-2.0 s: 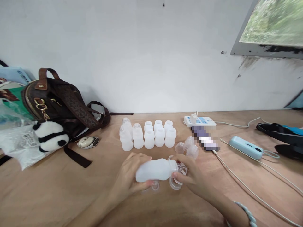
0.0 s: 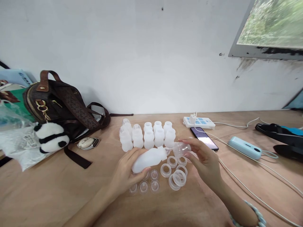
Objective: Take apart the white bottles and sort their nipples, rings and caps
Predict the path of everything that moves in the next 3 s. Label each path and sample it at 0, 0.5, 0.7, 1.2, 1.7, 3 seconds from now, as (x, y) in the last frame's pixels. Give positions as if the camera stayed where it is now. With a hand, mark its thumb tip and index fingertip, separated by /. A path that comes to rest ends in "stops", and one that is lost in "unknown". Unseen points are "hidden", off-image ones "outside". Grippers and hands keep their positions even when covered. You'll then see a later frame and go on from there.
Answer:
white baby bottle: (148, 160) (151, 167) (152, 167) (146, 152) hidden (137, 145)
screw ring with fitted nipple: (162, 153) (168, 161) (168, 161) (160, 147) hidden (137, 133)
clear dome cap: (180, 150) (175, 159) (176, 160) (167, 146) hidden (136, 129)
left hand: (147, 165)/(149, 153) (152, 172)/(154, 158) (153, 173)/(155, 159) (145, 158)/(144, 147) unknown
right hand: (185, 151)/(183, 143) (176, 163)/(173, 155) (176, 166)/(174, 158) (175, 160)/(174, 145) (175, 160)/(171, 155) (173, 163)/(170, 164)

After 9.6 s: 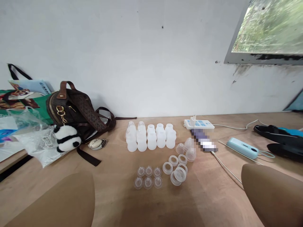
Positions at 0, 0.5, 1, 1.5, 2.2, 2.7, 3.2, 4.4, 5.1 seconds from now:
clear silicone nipple: (141, 171) (141, 171) (141, 171) (140, 170) (162, 175) (166, 173) (170, 173) (163, 183) (164, 180)
translucent screw ring: (180, 174) (180, 174) (180, 174) (181, 177) (163, 174) (165, 172) (166, 173) (159, 182) (158, 180)

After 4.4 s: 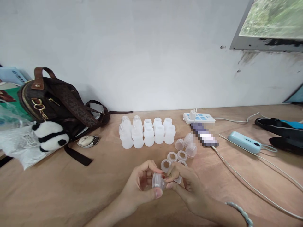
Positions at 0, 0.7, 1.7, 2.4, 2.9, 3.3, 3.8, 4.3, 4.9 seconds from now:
clear silicone nipple: (161, 182) (163, 180) (180, 161) (182, 156) (175, 161) (173, 162) (174, 165) (168, 158) (173, 164)
translucent screw ring: (157, 182) (156, 181) (173, 161) (175, 156) (169, 161) (167, 164) (168, 166) (163, 158) (167, 165)
white baby bottle: (149, 137) (149, 137) (150, 137) (149, 157) (148, 165) (148, 167) (155, 172) (151, 165) (152, 170)
left hand: (163, 195)/(162, 179) (161, 192)/(158, 178) (147, 136)/(149, 133) (152, 165)/(150, 150) (153, 171)/(157, 153) (153, 173)/(154, 158) (160, 178)/(162, 163) (157, 169)/(159, 156) (161, 179)/(162, 160)
right hand: (166, 182)/(170, 189) (169, 180)/(172, 184) (171, 169)/(169, 153) (174, 163)/(172, 149) (169, 170)/(166, 154) (168, 170)/(164, 156) (169, 170)/(167, 161) (171, 169)/(169, 167) (169, 174)/(167, 161)

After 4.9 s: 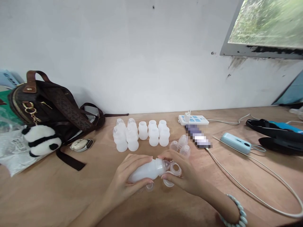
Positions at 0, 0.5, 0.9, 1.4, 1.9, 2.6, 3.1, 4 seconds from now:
clear silicone nipple: (167, 165) (168, 170) (163, 162) (157, 153) (163, 164) hidden hidden hidden
translucent screw ring: (160, 166) (161, 172) (157, 164) (151, 155) (156, 166) (149, 136) (142, 131) hidden
white baby bottle: (143, 172) (149, 175) (145, 168) (136, 163) (140, 173) (146, 146) (142, 139) (142, 139)
clear dome cap: (182, 141) (182, 141) (181, 142) (172, 146) (164, 164) (151, 130) (141, 126) (141, 126)
left hand: (152, 180)/(154, 161) (150, 183)/(154, 171) (148, 175)/(150, 164) (144, 168)/(144, 154) (149, 180)/(148, 164) (124, 148)/(127, 142) (134, 152)/(138, 155) (140, 168)/(141, 168)
right hand: (161, 175)/(159, 162) (161, 173)/(163, 169) (174, 144)/(174, 143) (178, 149)/(176, 138) (166, 170)/(162, 156) (150, 137)/(149, 131) (142, 131)/(144, 124) (161, 170)/(157, 168)

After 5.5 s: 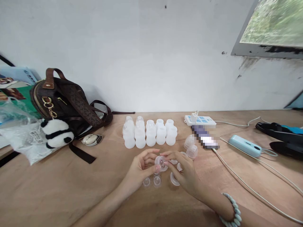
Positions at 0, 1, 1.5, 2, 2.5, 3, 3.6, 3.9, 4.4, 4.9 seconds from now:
clear silicone nipple: (161, 164) (164, 165) (161, 158) (159, 154) (159, 154) (155, 151) (154, 150) (157, 154) (155, 152) (152, 155)
translucent screw ring: (161, 163) (157, 165) (155, 158) (152, 155) (153, 155) (150, 152) (149, 153) (153, 156) (150, 154) (151, 157)
clear dome cap: hidden hidden (183, 143) (189, 142) (169, 153) (181, 141) (189, 143) stops
white baby bottle: hidden hidden hidden hidden hidden hidden hidden hidden (150, 122) (165, 133)
left hand: (163, 167)/(160, 154) (162, 174)/(159, 160) (159, 164)/(156, 153) (157, 159)/(154, 149) (158, 161)/(155, 148) (156, 157)/(150, 148) (155, 157)/(149, 149) (158, 160)/(152, 152) (155, 158)/(151, 149) (150, 163)/(155, 150)
right hand: (167, 161)/(164, 163) (172, 164)/(173, 168) (180, 141)/(178, 136) (190, 138)/(193, 139) (172, 158)/(168, 147) (182, 142)/(179, 137) (187, 135)/(186, 130) (164, 134)/(160, 130) (149, 122)/(144, 119) (177, 126)/(174, 120)

